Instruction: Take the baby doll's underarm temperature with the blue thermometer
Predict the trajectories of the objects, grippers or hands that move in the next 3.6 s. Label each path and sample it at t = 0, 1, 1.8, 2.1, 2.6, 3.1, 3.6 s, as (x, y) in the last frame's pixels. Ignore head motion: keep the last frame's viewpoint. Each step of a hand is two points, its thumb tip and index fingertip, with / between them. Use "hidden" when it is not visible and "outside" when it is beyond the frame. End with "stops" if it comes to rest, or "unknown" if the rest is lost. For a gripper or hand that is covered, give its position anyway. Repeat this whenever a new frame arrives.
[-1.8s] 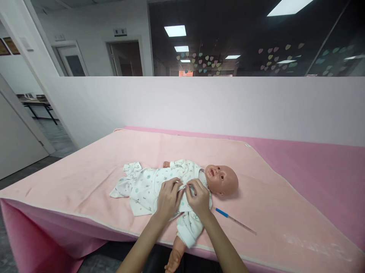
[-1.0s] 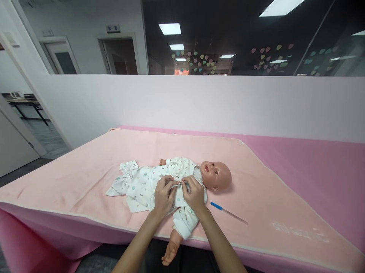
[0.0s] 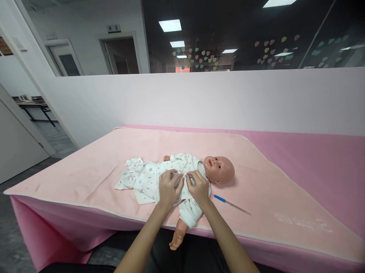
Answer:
left hand: (182, 179)/(183, 175) (170, 184)/(171, 182) (173, 185)/(175, 181) (171, 184)/(173, 183) stops
right hand: (189, 176)/(186, 176) (177, 181)/(171, 180) (178, 181)/(172, 180) stops

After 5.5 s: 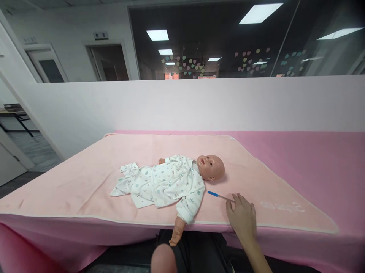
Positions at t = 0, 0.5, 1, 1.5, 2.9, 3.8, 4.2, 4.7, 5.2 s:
blue-tipped glass thermometer: (224, 197) (223, 198) (229, 199) (201, 155) (184, 152) (220, 193) stops
right hand: (230, 202)/(232, 196) (237, 205)/(236, 199) (243, 202)/(243, 210) (211, 152)/(221, 162) (197, 142)/(205, 153) (233, 185)/(233, 184) (187, 174)/(184, 171) (191, 172)/(190, 171) (192, 173)/(191, 173)

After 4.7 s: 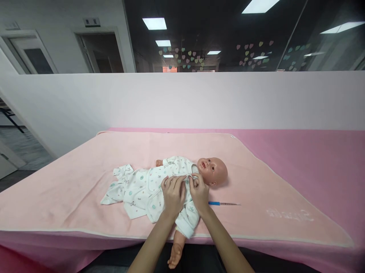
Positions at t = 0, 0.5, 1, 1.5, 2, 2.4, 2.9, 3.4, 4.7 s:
left hand: (183, 184)/(187, 177) (183, 183)/(186, 178) (185, 186)/(187, 184) (178, 186)/(180, 182) (175, 188)/(178, 186) (174, 187)/(177, 186) (174, 188)/(176, 187) (174, 188)/(177, 186) (176, 189)/(179, 189)
right hand: (191, 178)/(191, 176) (193, 179)/(192, 179) (194, 179)/(193, 178) (198, 180)/(196, 177) (180, 188)/(173, 183) (181, 186)/(176, 181) (180, 188)/(177, 181) (180, 188)/(179, 184) (183, 189)/(180, 183)

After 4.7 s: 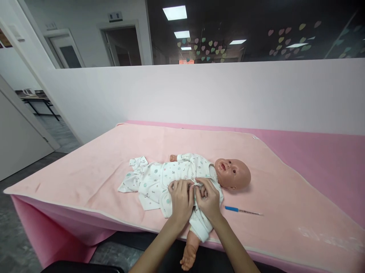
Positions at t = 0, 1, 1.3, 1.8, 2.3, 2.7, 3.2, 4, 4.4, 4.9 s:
left hand: (191, 187)/(194, 187) (192, 186)/(194, 184) (191, 186)/(193, 186) (179, 192)/(179, 188) (178, 191)/(180, 190) (175, 189)/(179, 188) (175, 189)/(173, 185) (170, 189)/(170, 187) (166, 190)/(175, 184) (204, 180)/(205, 180)
right hand: (199, 187)/(195, 181) (199, 186)/(195, 184) (199, 187)/(195, 187) (201, 188)/(198, 189) (195, 188)/(188, 183) (183, 189)/(178, 188) (181, 188)/(178, 188) (188, 184)/(183, 183) (235, 208)/(229, 201) (255, 217)/(251, 215)

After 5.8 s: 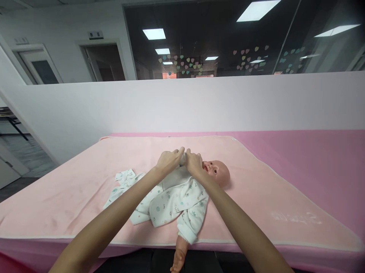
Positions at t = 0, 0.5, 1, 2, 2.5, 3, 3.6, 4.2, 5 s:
left hand: (178, 157)/(182, 154) (155, 164)/(161, 164) (179, 157)/(178, 155) (174, 162)/(174, 168) (160, 162)/(160, 159) (166, 165)/(169, 165) (162, 171)/(164, 168) (173, 165)/(171, 168) (174, 168)/(173, 164)
right hand: (188, 160)/(188, 156) (194, 163)/(192, 165) (209, 160)/(208, 164) (220, 159)/(218, 161) (227, 158)/(223, 159) (222, 160)/(219, 162) (222, 160)/(216, 163) (222, 160)/(215, 162) (221, 159)/(212, 161)

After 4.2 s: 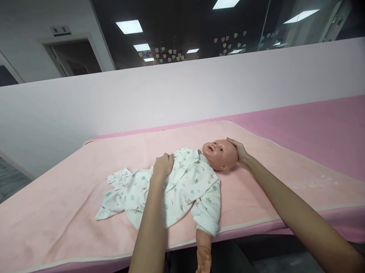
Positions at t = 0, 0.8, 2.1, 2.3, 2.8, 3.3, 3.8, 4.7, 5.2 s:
left hand: (172, 154)/(171, 159) (174, 158)/(172, 154) (173, 157)/(173, 156) (173, 158)/(173, 156) (173, 160)/(174, 156) (173, 159)/(173, 156) (197, 158)/(198, 158) (174, 144)/(181, 150) (175, 145)/(179, 153)
right hand: (226, 139)/(218, 143) (225, 137)/(215, 143) (225, 140)/(218, 140) (228, 138)/(220, 139) (227, 138)/(217, 143) (227, 138)/(215, 144) (226, 138)/(213, 146) (184, 155)/(183, 155) (191, 150)/(192, 155)

